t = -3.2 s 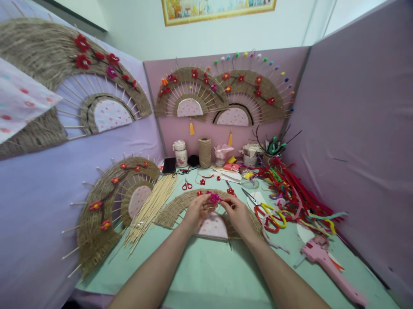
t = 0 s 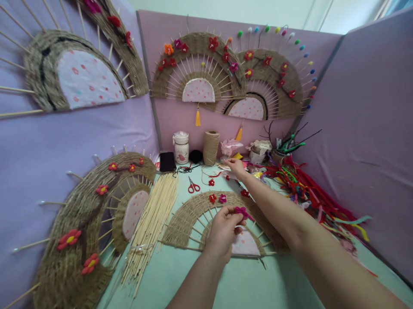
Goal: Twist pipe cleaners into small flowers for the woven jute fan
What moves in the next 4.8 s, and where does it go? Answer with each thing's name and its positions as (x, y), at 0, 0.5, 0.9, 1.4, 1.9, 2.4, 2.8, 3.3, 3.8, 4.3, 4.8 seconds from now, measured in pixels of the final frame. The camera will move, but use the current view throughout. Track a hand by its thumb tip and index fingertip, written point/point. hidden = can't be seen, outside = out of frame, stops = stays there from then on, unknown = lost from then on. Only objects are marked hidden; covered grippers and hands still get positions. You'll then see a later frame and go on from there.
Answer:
magenta pipe cleaner flower: (241, 213) (243, 215) (243, 214) (240, 213) (241, 217) (240, 229) (260, 237) stops
right hand: (225, 161)/(224, 164) (225, 168)/(226, 171) (214, 165)/(214, 166) (210, 170)/(210, 165) (218, 164)/(218, 165) (245, 191)/(245, 197) (241, 215)/(243, 222) (245, 208)/(243, 213) stops

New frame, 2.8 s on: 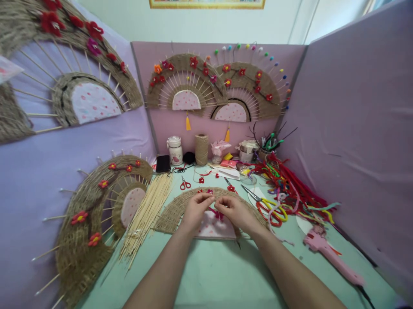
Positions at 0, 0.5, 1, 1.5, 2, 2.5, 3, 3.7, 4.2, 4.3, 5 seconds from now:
left hand: (216, 197)/(214, 196) (218, 199)/(216, 198) (218, 199)/(218, 197) (219, 200)/(219, 197) (218, 198)/(217, 196) (217, 198)/(214, 194) (221, 200)/(213, 197) (221, 202)/(221, 203) stops
right hand: (216, 203)/(219, 210) (219, 198)/(219, 202) (219, 198)/(219, 203) (219, 199)/(220, 204) (219, 197)/(220, 201) stops

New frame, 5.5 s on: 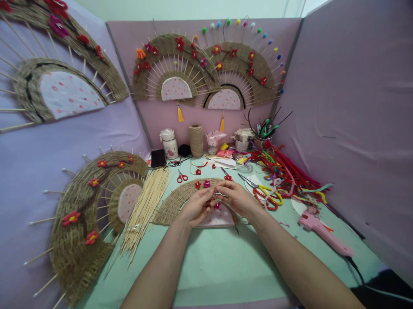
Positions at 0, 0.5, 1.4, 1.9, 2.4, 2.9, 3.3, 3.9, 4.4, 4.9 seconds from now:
thin white flower stamen: (215, 190) (216, 188) (214, 189) (212, 190) (217, 193) (216, 193) (217, 192) (217, 192) (215, 194) (216, 198)
left hand: (215, 189)/(219, 192) (216, 192)/(215, 193) (204, 184)/(203, 183) (213, 189)/(213, 190) (218, 193)/(218, 196) (218, 194)/(219, 197) (219, 194)/(218, 196) (217, 193)/(218, 196) (216, 197)/(217, 199) (220, 204)/(220, 205)
right hand: (217, 187)/(217, 189) (218, 185)/(215, 186) (219, 224)/(216, 226) (217, 187)/(214, 191) (219, 191)/(217, 194) (219, 191)/(217, 193) (221, 190)/(217, 190) (220, 192)/(216, 191) (220, 194)/(221, 199) (220, 196)/(220, 200)

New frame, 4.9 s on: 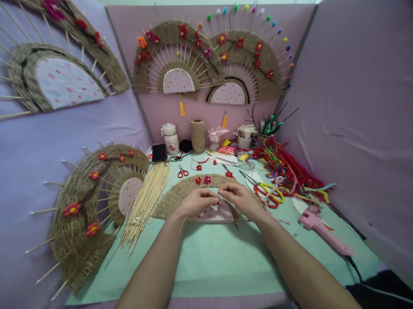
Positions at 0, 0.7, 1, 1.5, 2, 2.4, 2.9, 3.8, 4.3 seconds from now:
left hand: (221, 200)/(220, 201) (217, 187)/(216, 189) (217, 186)/(216, 187) (213, 187)/(214, 185) (215, 189)/(216, 188) (217, 189)/(217, 189) (220, 191)/(220, 194) stops
right hand: (220, 192)/(220, 196) (220, 185)/(220, 190) (221, 185)/(220, 189) (219, 189)/(216, 187) (220, 188)/(218, 188) stops

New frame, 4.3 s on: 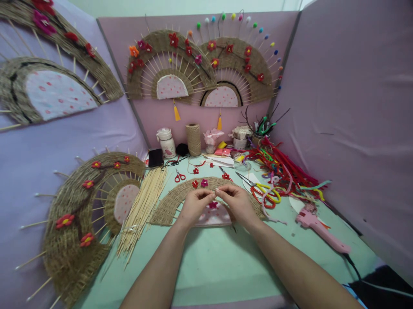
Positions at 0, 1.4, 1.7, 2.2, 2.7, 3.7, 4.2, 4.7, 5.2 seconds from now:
magenta pipe cleaner flower: (213, 205) (213, 205) (213, 205) (213, 205) (213, 205) (213, 205) (212, 201) (211, 196) (210, 194)
left hand: (217, 195)/(216, 197) (218, 195)/(217, 199) (217, 192)/(217, 194) (217, 193)/(217, 191) (219, 193)/(219, 193) (214, 200)/(214, 204) (209, 200)/(211, 201) (211, 196)/(211, 195) (211, 192)/(211, 193)

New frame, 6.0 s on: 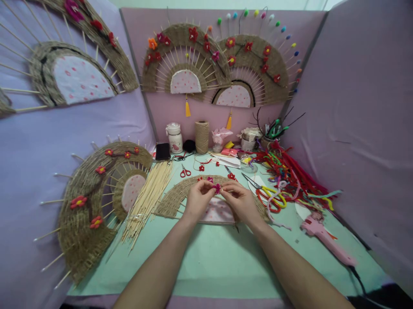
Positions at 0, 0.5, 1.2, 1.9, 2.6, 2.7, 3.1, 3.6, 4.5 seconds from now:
left hand: (218, 189)/(216, 189) (216, 189)/(215, 188) (218, 190)/(219, 190) (219, 189)/(219, 189) (221, 188)/(217, 188) (221, 188)/(217, 189) (222, 190)/(218, 190) (224, 192)/(221, 186) (224, 198)/(220, 185)
right hand: (223, 190)/(220, 192) (224, 190)/(221, 191) (230, 186)/(228, 186) (224, 190)/(223, 189) (223, 190)/(222, 193) (223, 190)/(222, 193) (223, 192)/(221, 195) (224, 191)/(224, 194) (221, 195)/(218, 195)

